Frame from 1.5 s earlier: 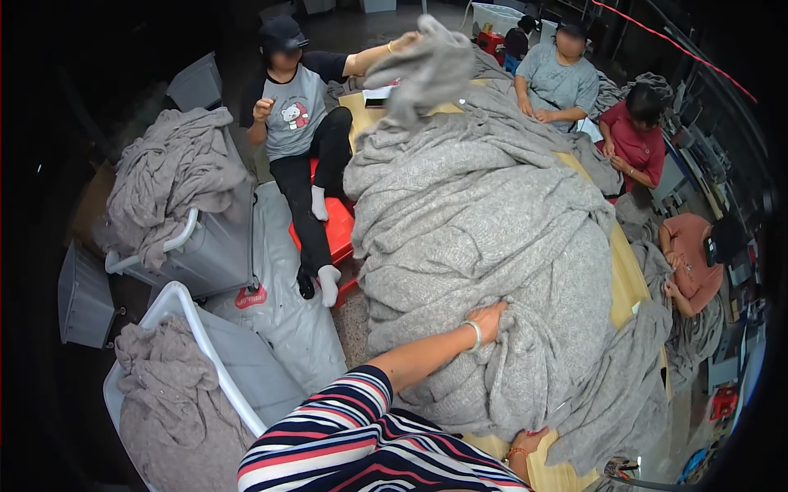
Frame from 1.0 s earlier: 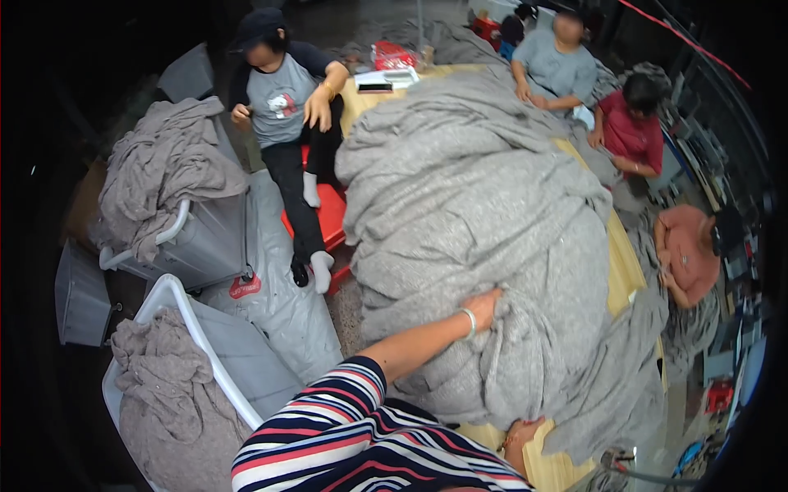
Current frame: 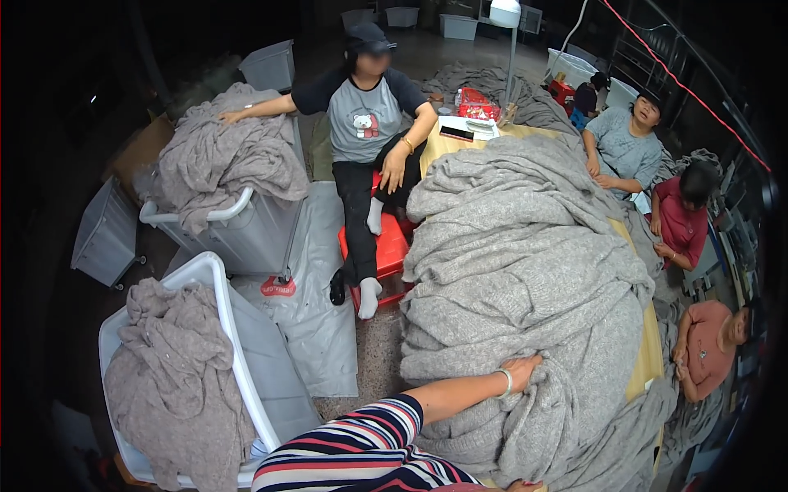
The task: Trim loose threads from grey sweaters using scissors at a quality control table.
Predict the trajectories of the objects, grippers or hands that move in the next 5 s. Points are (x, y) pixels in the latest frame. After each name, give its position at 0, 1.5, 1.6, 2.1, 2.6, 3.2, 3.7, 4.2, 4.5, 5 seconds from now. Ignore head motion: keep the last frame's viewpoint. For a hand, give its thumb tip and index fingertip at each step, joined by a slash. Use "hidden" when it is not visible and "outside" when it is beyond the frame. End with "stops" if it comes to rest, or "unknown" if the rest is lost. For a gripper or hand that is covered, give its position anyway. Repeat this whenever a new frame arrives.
right hand: (518, 477)/(543, 473) (514, 488)/(532, 490) (515, 488)/(533, 490) (522, 486)/(541, 483) (523, 486)/(543, 480) (524, 486)/(545, 481) (522, 491)/(540, 487) (525, 486)/(546, 482) stops

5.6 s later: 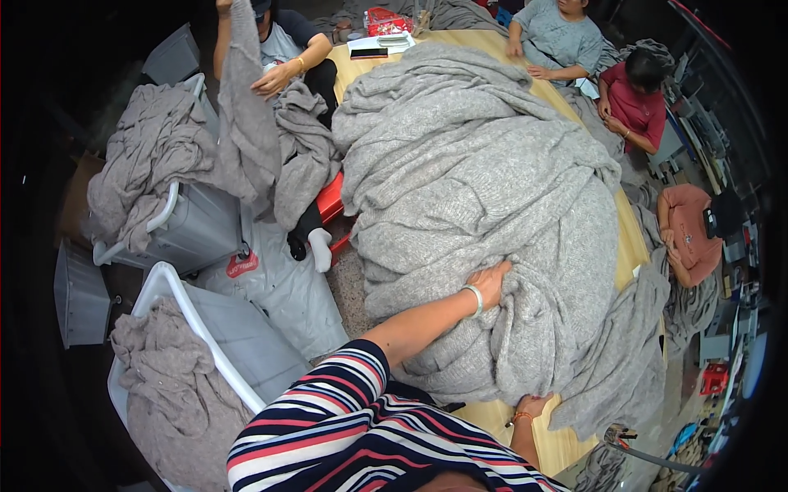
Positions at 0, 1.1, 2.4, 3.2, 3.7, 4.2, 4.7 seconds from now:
red-handled scissors: hidden hidden hidden (541, 388) (537, 394) (533, 401) (528, 408)
grey knit sweater: (517, 326) (507, 328) (509, 330) (501, 328) (499, 335) stops
left hand: (496, 288)/(505, 270) (497, 294)/(500, 264) (499, 295)/(497, 268) (494, 289)/(499, 265) (459, 333)/(462, 298) (226, 408)/(194, 408) (202, 390)/(195, 384)
right hand: (534, 398)/(554, 391) (527, 393)/(546, 384) (530, 394)/(547, 385) (524, 393)/(543, 384) (525, 354)/(537, 342) (496, 334)/(504, 318) (471, 325)/(483, 313)

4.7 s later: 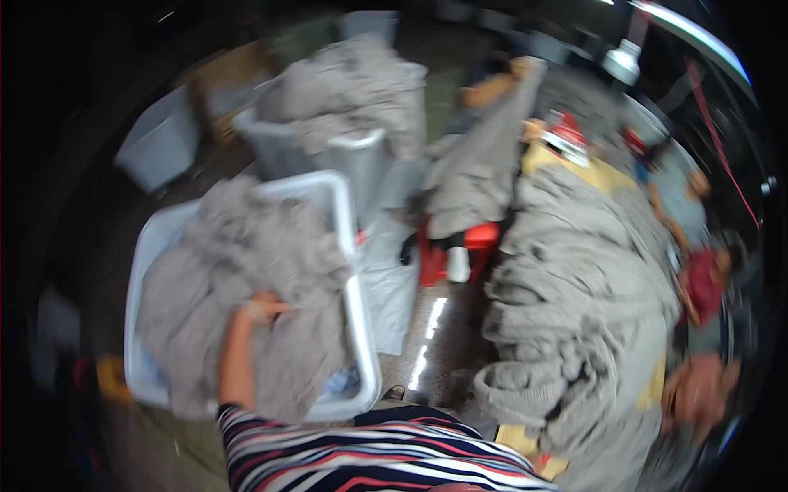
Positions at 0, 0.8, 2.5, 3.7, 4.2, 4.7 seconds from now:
red-handled scissors: (542, 461) (529, 449) (526, 457) (517, 454) (509, 453) (517, 455)
grey knit sweater: (560, 387) (560, 387) (538, 398) (579, 383) stops
left hand: (279, 306)/(270, 297) (356, 237)/(353, 230) (498, 392)/(500, 393) (608, 367)/(630, 352) (561, 408)/(584, 396) (563, 409)/(586, 397)
right hand: (533, 376)/(544, 371) (519, 450)/(527, 455) (526, 444)/(534, 452) (509, 454)/(517, 458) (504, 451)/(511, 458) (512, 453)/(518, 460)

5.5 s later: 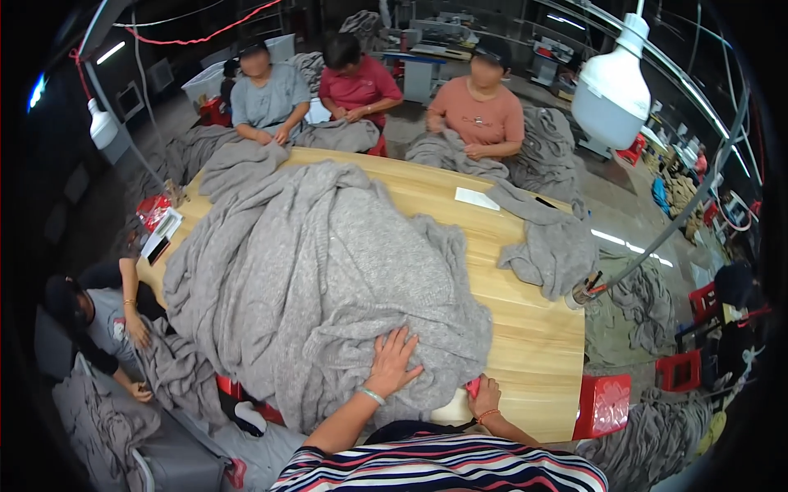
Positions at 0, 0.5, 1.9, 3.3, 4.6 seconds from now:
red-handled scissors: (473, 386) (469, 384) (511, 374) (526, 391) (524, 391)
grey knit sweater: (394, 351) (394, 351) (419, 380) (470, 303) (509, 177)
left hand: (421, 368)/(417, 338) (415, 369)/(410, 339) (423, 412)/(431, 382) (452, 317)/(442, 296) (506, 193)/(492, 183)
right hand: (470, 393)/(483, 376) (466, 390)/(478, 373) (506, 388)/(516, 375) (517, 403)/(528, 392) (518, 404)/(532, 392)

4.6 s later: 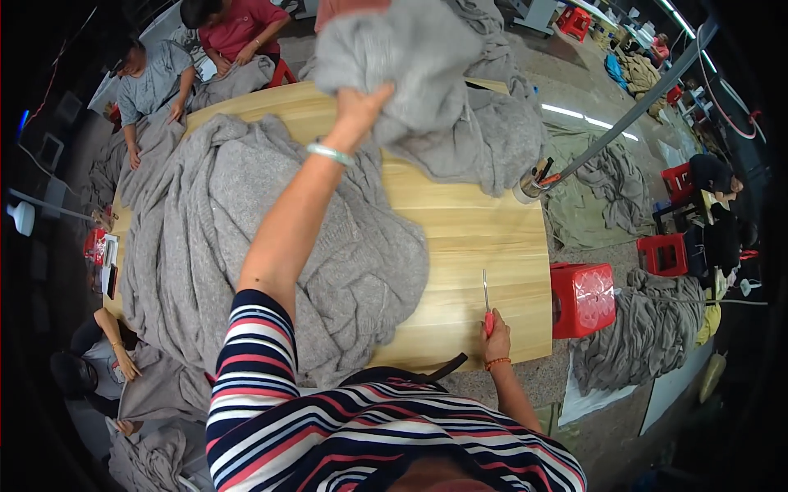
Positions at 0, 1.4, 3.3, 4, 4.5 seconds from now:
red-handled scissors: (488, 309) (308, 303) (309, 305) (286, 304) (270, 300)
grey knit sweater: (400, 68) (360, 145) stops
grey knit sweater: (326, 240) (213, 289) (252, 261) (260, 266) (243, 262)
left hand: (393, 89)/(378, 81) (186, 289)/(157, 275) (279, 290)/(264, 264) (235, 254)/(217, 244) (221, 273)/(220, 266)
right hand: (483, 325)/(497, 309) (312, 324)/(320, 308) (320, 326)/(338, 316) (299, 325)/(306, 308) (282, 320)/(295, 306)

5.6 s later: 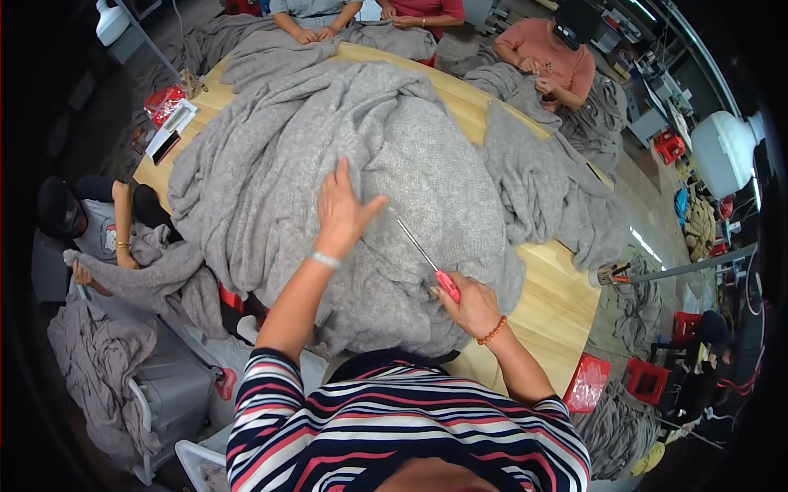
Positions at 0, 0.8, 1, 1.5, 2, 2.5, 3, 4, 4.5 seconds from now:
red-handled scissors: (435, 267) (410, 264) (414, 269) (414, 267) (424, 266) (491, 263) (512, 291) (464, 227) (448, 283)
grey knit sweater: (394, 221) (388, 213) (390, 212) (393, 217) (393, 213) (411, 208) (374, 190) (356, 204) (368, 231)
left hand: (367, 192)/(343, 165) (346, 192)/(349, 186) (349, 198)/(349, 189) (369, 186)/(364, 169) (363, 181)/(364, 177) (444, 263)/(449, 247) (276, 92)/(286, 89) (284, 229)/(286, 203) (387, 224)/(374, 187)
right hand: (436, 291)/(446, 280) (417, 290)/(426, 278) (419, 294)/(430, 283) (423, 289)/(435, 281) (428, 293)/(438, 284) (484, 285)/(490, 279) (505, 311)/(511, 305) (459, 253)/(463, 231) (455, 305)/(457, 284)

